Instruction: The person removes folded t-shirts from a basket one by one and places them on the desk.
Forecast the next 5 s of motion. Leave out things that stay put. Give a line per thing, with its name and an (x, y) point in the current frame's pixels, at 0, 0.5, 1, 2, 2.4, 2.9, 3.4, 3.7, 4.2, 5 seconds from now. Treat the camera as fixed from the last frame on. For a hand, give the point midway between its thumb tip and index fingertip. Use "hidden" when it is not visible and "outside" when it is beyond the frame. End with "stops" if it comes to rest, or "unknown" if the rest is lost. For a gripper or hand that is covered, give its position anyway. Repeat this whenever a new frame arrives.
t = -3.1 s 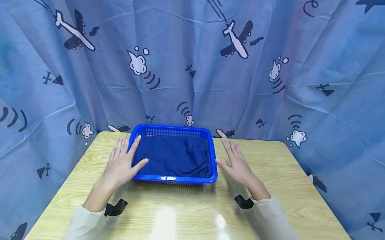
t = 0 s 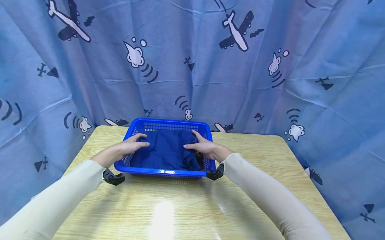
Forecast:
navy blue folded t-shirt: (167, 151) (168, 150) (169, 150) (188, 130) (214, 128) (236, 135) (247, 142) (248, 145) (248, 148) (242, 155)
left hand: (155, 140) (153, 137) (163, 146) (170, 121) (193, 119) (218, 126) (230, 133) stops
right hand: (195, 138) (197, 140) (194, 145) (224, 119) (247, 120) (265, 127) (274, 134) (275, 137) (275, 139) (274, 140)

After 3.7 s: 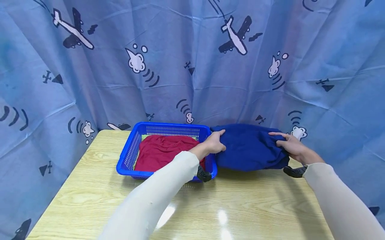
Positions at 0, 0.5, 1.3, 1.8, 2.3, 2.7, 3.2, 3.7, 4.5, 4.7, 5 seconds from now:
navy blue folded t-shirt: (249, 147) (249, 150) (242, 157) stops
left hand: (231, 138) (231, 140) (231, 138) (226, 137) (220, 140) (212, 141) (193, 145) (174, 142) (154, 145) (154, 145) (156, 148)
right hand: (276, 139) (276, 141) (275, 142) (265, 137) (252, 137) (239, 137) (220, 139) (204, 141) (196, 146) (197, 145) (192, 147)

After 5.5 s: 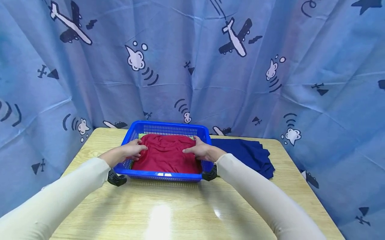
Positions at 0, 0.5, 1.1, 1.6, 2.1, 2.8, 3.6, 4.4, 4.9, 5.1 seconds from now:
red folded t-shirt: (167, 154) (166, 154) (166, 154) (166, 154) (166, 154) (166, 155) (170, 147) (183, 135) (199, 131) (205, 131)
left hand: (151, 146) (153, 146) (158, 147) (160, 152) (160, 152) (161, 153) (157, 141) (167, 127) (180, 124) (186, 123)
right hand: (196, 144) (193, 142) (190, 146) (189, 153) (189, 151) (187, 154) (195, 140) (210, 125) (225, 122) (232, 122)

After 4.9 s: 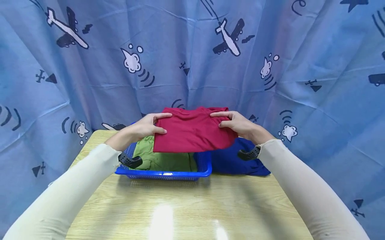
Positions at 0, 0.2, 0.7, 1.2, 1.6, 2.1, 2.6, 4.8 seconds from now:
red folded t-shirt: (194, 130) (201, 130) (220, 134) (236, 140) (248, 146) (265, 153) (279, 164) (289, 199)
left hand: (176, 124) (182, 123) (199, 127) (214, 132) (225, 139) (244, 146) (254, 157) (273, 198)
right hand: (220, 120) (227, 120) (243, 125) (259, 130) (269, 136) (285, 143) (298, 154) unknown

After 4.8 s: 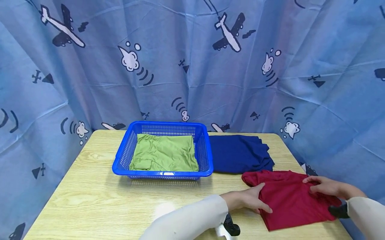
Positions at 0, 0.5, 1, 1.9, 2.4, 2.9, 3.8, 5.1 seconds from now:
left hand: (275, 197) (267, 189) (263, 182) (251, 170) (234, 162) (209, 150) (163, 138) (152, 142)

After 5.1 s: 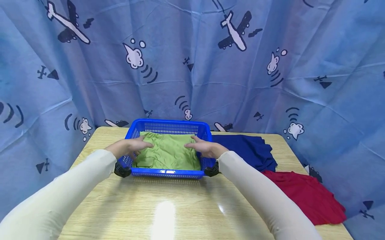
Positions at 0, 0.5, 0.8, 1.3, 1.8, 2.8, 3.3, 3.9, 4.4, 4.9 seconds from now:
light green folded t-shirt: (168, 151) (168, 151) (168, 151) (168, 152) (167, 153) (168, 153) (168, 150) (169, 145) (172, 141) (178, 140)
left hand: (155, 140) (155, 143) (158, 145) (160, 148) (161, 150) (161, 150) (158, 140) (156, 134) (156, 131) (161, 129)
right hand: (194, 141) (194, 143) (194, 144) (191, 146) (192, 148) (190, 146) (192, 140) (199, 132) (204, 129) (211, 127)

